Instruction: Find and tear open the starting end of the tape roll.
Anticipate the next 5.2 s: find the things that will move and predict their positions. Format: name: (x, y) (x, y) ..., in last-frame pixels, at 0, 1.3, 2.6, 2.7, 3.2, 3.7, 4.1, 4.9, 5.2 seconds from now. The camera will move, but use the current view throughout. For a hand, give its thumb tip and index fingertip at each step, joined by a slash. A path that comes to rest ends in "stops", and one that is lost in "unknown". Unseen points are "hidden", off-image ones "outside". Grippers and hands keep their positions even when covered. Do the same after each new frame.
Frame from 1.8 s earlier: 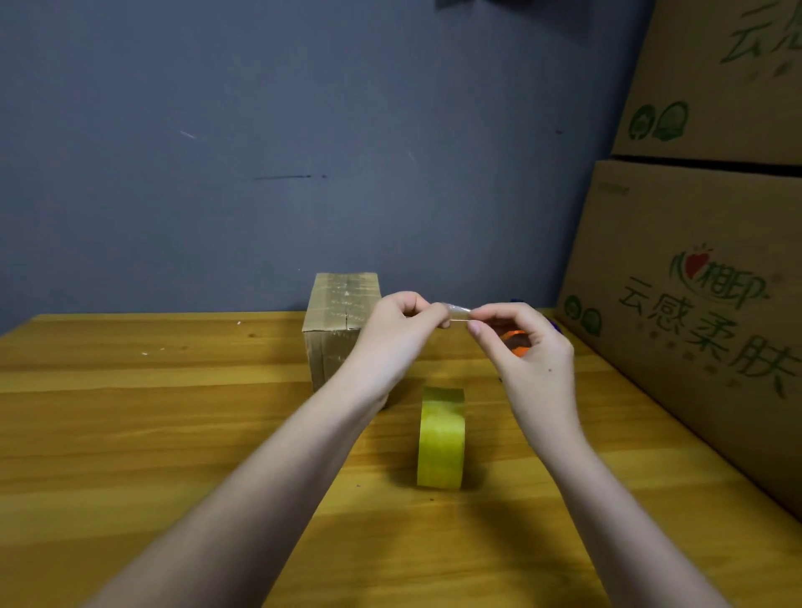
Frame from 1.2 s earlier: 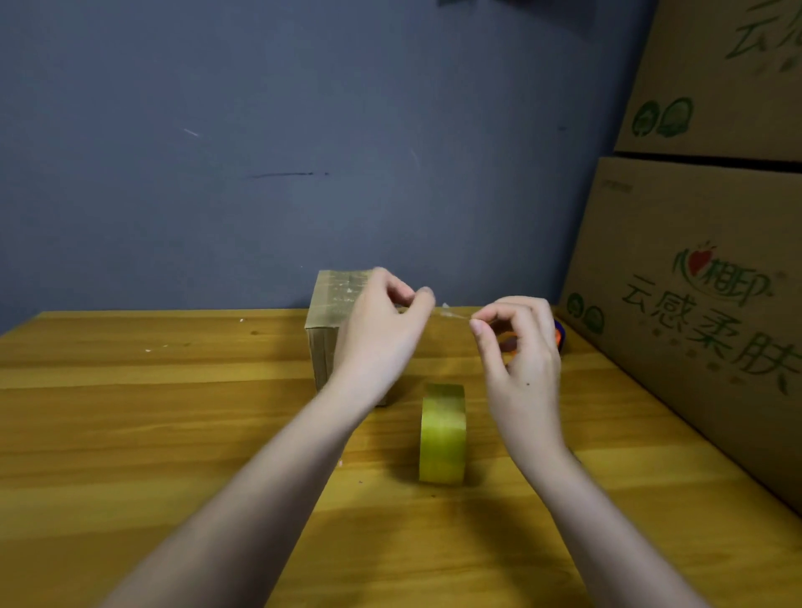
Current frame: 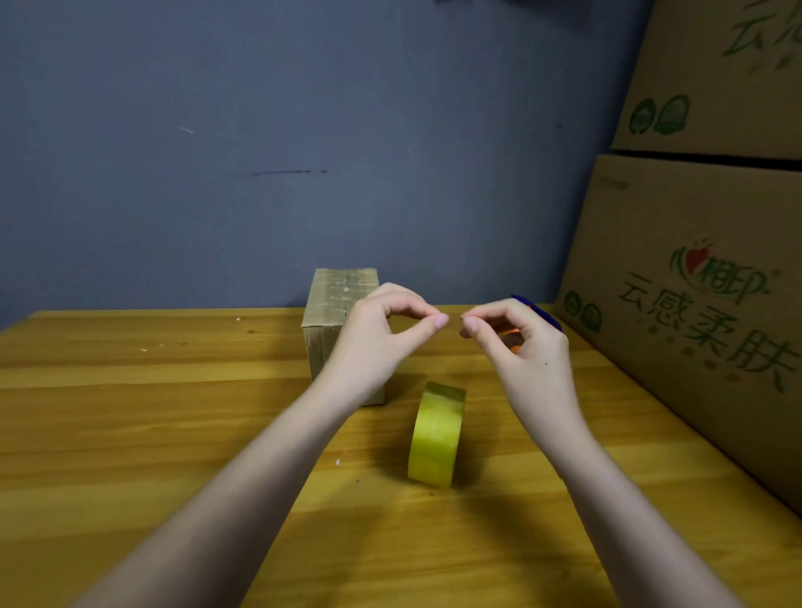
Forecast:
yellowish packing tape roll: (436, 435) (437, 433) (440, 379) (439, 378) (429, 371) (447, 414) (440, 426) (453, 363) (473, 337)
left hand: (445, 319)/(445, 319) (459, 375)/(460, 399) (459, 387)/(451, 399) (455, 385)/(449, 396) (476, 418)/(461, 357) (497, 456)/(466, 417) (481, 465)/(455, 430) (480, 384)/(475, 354) (483, 359)/(486, 336)
right hand: (467, 318)/(460, 318) (455, 308)/(457, 314) (448, 335)/(439, 350) (446, 336)/(431, 345) (449, 326)/(437, 316) (456, 329)/(418, 350) (450, 355)/(420, 386) (476, 337)/(472, 335) (490, 334)/(497, 323)

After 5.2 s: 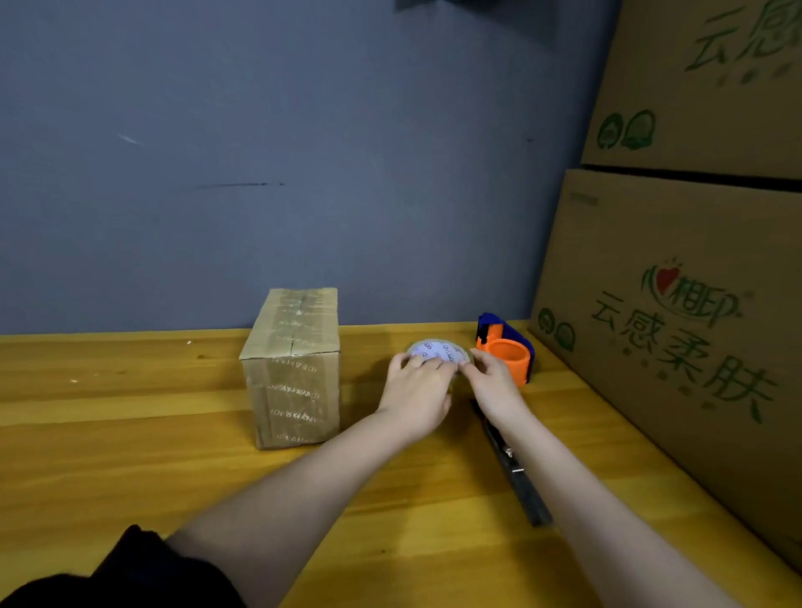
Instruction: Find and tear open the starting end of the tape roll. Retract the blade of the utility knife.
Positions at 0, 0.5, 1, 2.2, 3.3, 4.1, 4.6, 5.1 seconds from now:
black and silver utility knife: (510, 463) (510, 463) (510, 463) (423, 406) (406, 416) (402, 414) (411, 400) (393, 394)
left hand: (448, 387)/(452, 360) (446, 383)/(453, 361) (467, 433)/(462, 400) (428, 444)/(428, 435) (429, 493)/(435, 437) (414, 474)/(433, 445) (409, 456)/(411, 419) (402, 424)/(393, 395)
right hand: (457, 359)/(465, 346) (460, 364)/(470, 354) (511, 407)/(513, 414) (420, 385)/(407, 372) (393, 428)/(393, 376) (387, 436)/(382, 401) (406, 411)/(408, 385) (389, 397)/(390, 390)

